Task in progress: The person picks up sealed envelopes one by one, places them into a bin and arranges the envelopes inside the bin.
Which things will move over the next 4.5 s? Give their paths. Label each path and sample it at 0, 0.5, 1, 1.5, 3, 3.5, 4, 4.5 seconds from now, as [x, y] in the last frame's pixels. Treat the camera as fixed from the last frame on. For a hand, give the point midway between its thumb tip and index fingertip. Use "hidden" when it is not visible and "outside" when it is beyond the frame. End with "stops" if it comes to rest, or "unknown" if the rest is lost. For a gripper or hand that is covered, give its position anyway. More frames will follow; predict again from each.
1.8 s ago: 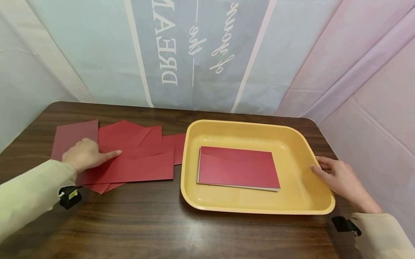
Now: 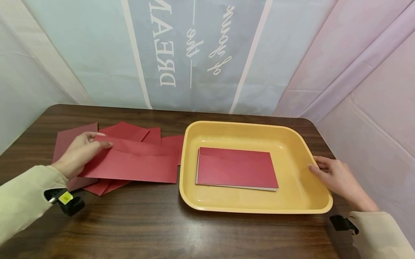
red envelope with curved flap: [132, 158] [129, 141] [138, 136] [157, 137] [208, 153] [222, 157] [235, 160] [238, 163]
left hand: [105, 138] [103, 123] [110, 116] [130, 118] [190, 134] [205, 137] [217, 139] [223, 143]

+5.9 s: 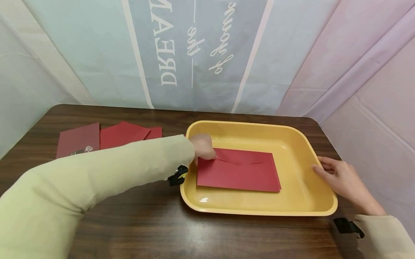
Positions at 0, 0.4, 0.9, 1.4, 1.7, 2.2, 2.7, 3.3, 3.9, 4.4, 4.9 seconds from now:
maroon envelope with flower emblem: [78, 146] [78, 146] [78, 146] [78, 146] [78, 146] [78, 146] [78, 146] [78, 146] [73, 159] [79, 163] [88, 174]
left hand: [214, 157] [211, 158] [204, 139] [191, 128] [175, 127] [148, 137] [129, 148] [104, 161] [92, 166] [102, 165] [117, 176]

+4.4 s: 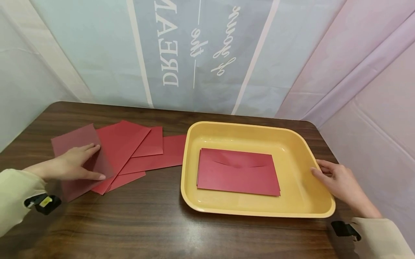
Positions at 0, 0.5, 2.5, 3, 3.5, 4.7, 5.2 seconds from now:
maroon envelope with flower emblem: [82, 159] [91, 168] [94, 169] hidden hidden [98, 163] [114, 148]
left hand: [101, 162] [115, 174] [76, 160] unknown

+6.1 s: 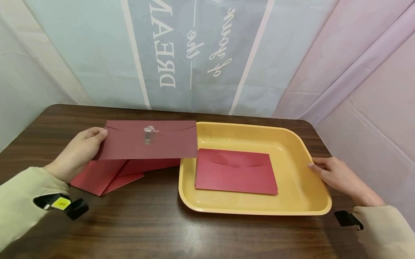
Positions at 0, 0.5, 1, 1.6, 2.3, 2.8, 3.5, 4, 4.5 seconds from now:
maroon envelope with flower emblem: [148, 140] [177, 146] [194, 151] [212, 154] [229, 163] [235, 165] [235, 169] stops
left hand: [108, 133] [140, 139] [158, 148] [180, 152] [201, 154] [208, 153] [207, 157] stops

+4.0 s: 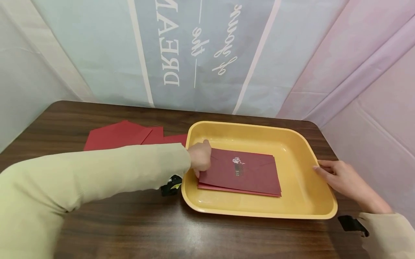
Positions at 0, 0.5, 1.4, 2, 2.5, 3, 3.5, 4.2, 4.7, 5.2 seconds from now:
plain red envelope: [120, 138] [120, 138] [120, 138] [120, 138] [120, 138] [113, 155] [111, 161] [112, 163] [117, 172] [123, 177]
left hand: [211, 156] [209, 155] [179, 138] [145, 143] [125, 145] [121, 151] [125, 157] [131, 154] [132, 160] [131, 178]

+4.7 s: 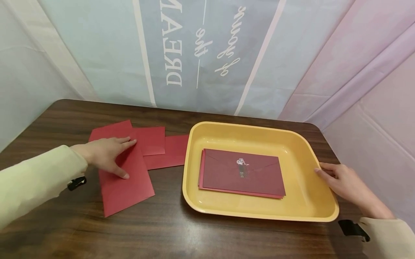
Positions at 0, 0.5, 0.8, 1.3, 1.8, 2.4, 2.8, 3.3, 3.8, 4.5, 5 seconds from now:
plain red envelope: [123, 170] [131, 174] [131, 173] [131, 173] [133, 173] [135, 172] [135, 172] [135, 173] [134, 172] [133, 165] [134, 154]
left hand: [134, 159] [133, 177] [130, 173] [119, 164] [121, 167] [113, 161] [113, 163] [114, 167] [115, 165] [107, 148] [106, 141]

